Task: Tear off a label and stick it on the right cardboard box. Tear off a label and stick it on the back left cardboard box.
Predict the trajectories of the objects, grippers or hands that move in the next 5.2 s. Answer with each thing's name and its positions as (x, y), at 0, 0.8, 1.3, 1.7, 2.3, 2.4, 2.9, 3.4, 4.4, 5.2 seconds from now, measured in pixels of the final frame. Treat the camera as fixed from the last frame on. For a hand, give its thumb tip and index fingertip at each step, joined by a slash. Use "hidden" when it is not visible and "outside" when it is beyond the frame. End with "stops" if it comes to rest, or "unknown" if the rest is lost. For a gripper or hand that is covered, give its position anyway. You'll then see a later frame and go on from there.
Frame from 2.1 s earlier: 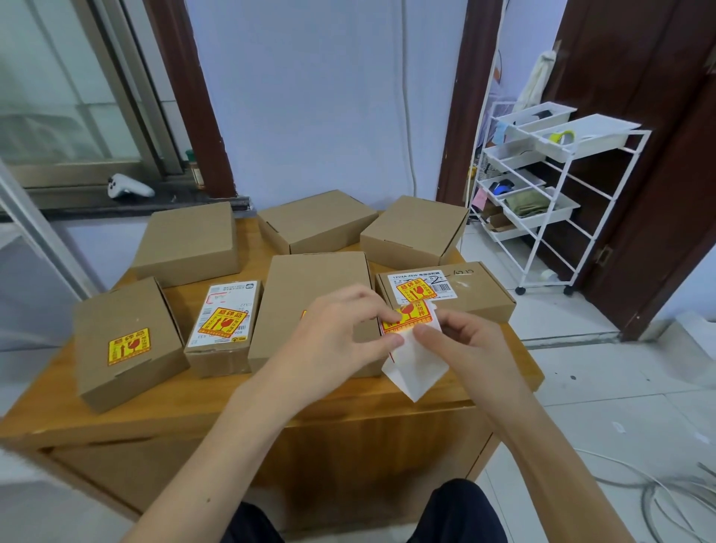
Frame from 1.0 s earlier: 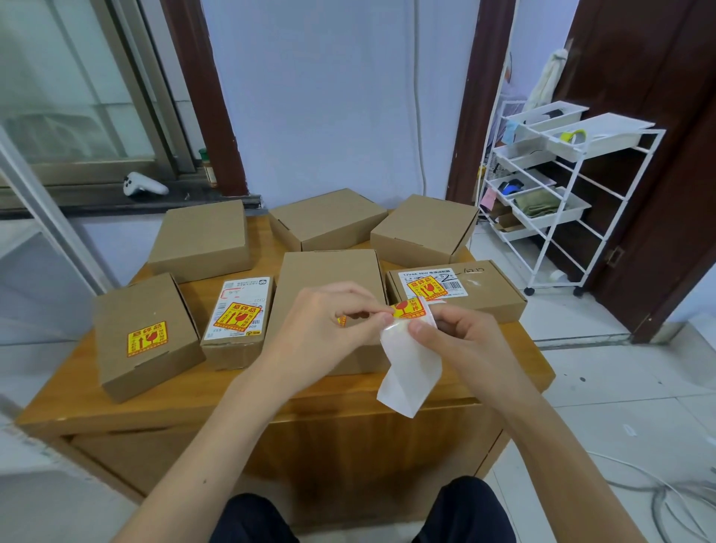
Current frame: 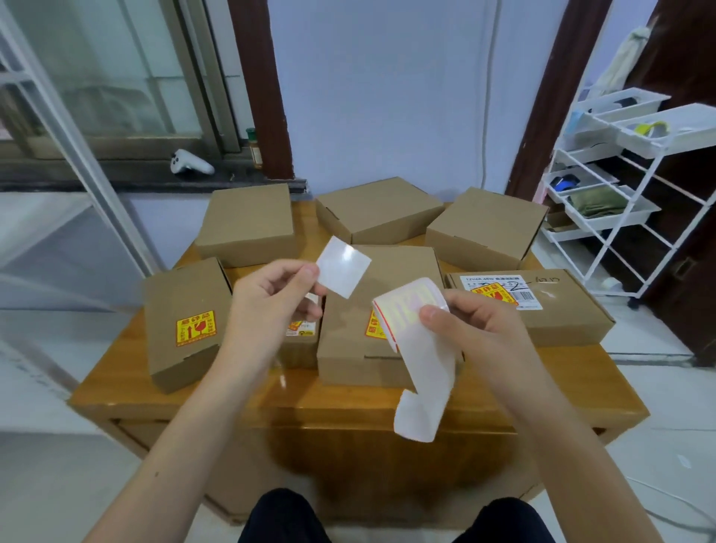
roll of labels with white backing strip: (413, 315) (364, 292) (353, 257) (363, 264) (401, 311) (423, 318) (487, 361) (519, 385) (551, 395) (567, 383)
yellow and red fragile label: (342, 266) (260, 219) (260, 231) stops
yellow and red fragile label: hidden hidden hidden hidden hidden (421, 294) (489, 347) (527, 379) (580, 387) (601, 372)
left hand: (309, 266)/(321, 267) (247, 217)/(245, 214) (252, 227)/(251, 228) (270, 226)/(272, 224) (386, 301)/(389, 327) (412, 329)/(420, 344) (472, 367)/(482, 327) (528, 416)/(533, 368) (520, 390)/(533, 369) (540, 353)/(551, 357)
right hand: (423, 308)/(409, 309) (373, 285)/(366, 283) (365, 254)/(359, 252) (372, 261)/(362, 253) (411, 318)/(396, 304) (430, 316)/(418, 310) (493, 358)/(483, 350) (516, 374)/(506, 367) (552, 389)/(546, 375) (563, 373)/(557, 359)

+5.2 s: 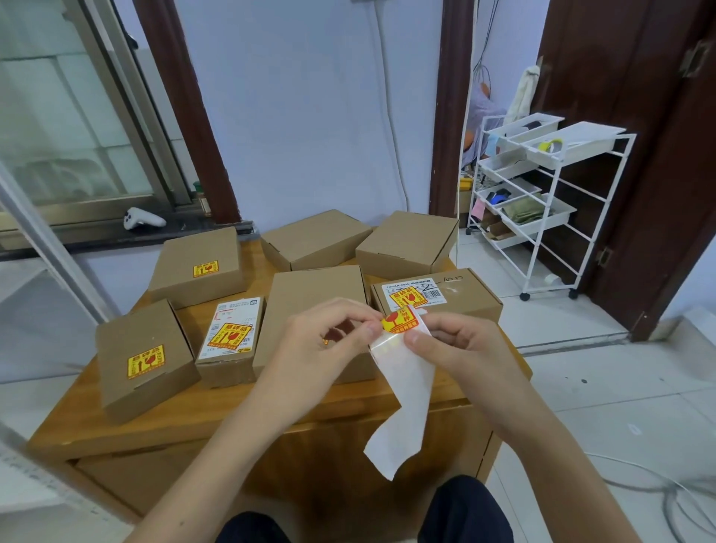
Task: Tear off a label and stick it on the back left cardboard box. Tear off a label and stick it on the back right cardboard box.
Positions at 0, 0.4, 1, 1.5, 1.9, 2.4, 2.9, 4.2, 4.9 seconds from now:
roll of labels with white backing strip: (403, 339) (410, 318) (415, 287) (416, 280) (417, 280) (415, 278) (390, 283) (359, 312) (358, 315)
yellow and red fragile label: (399, 321) (392, 287) (381, 251) (391, 231) (405, 244) stops
left hand: (380, 320)/(391, 323) (369, 281)/(380, 286) (355, 254)/(364, 256) (378, 231)/(379, 237) (395, 243)/(396, 246) (391, 250)/(390, 264) (379, 267)/(369, 302) (356, 318)/(353, 295) (340, 308)/(341, 304)
right hand: (403, 333)/(396, 324) (421, 315)/(408, 315) (426, 284)/(416, 281) (426, 281)/(416, 279) (427, 281)/(418, 280) (424, 280)/(416, 276) (396, 285)/(390, 276) (361, 310)/(354, 301) (353, 307)/(346, 302)

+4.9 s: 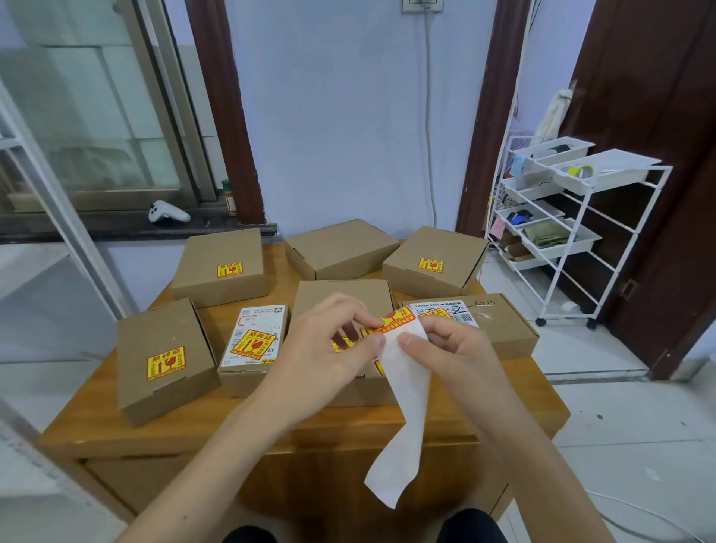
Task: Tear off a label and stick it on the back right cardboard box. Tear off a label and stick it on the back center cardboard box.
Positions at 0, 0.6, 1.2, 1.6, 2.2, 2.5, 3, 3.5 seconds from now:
roll of labels with white backing strip: (403, 341) (397, 335) (402, 335) (396, 329) (385, 313) (388, 304) (391, 299) (408, 303)
yellow and red fragile label: (395, 320) (389, 314) (398, 309) (388, 299) (356, 286) (336, 254) (332, 250) (330, 252)
left hand: (384, 332)/(386, 328) (387, 330)/(388, 319) (386, 318)/(391, 316) (370, 291)/(375, 298) (331, 276)/(341, 278) (317, 249)/(322, 249) (323, 246)/(324, 247) (333, 256)/(325, 264)
right hand: (398, 333)/(392, 326) (395, 324)/(389, 316) (398, 322)/(391, 311) (398, 316)/(395, 310) (388, 308)/(383, 311) (389, 302)/(387, 303) (401, 301)/(389, 296) (410, 305)/(406, 301)

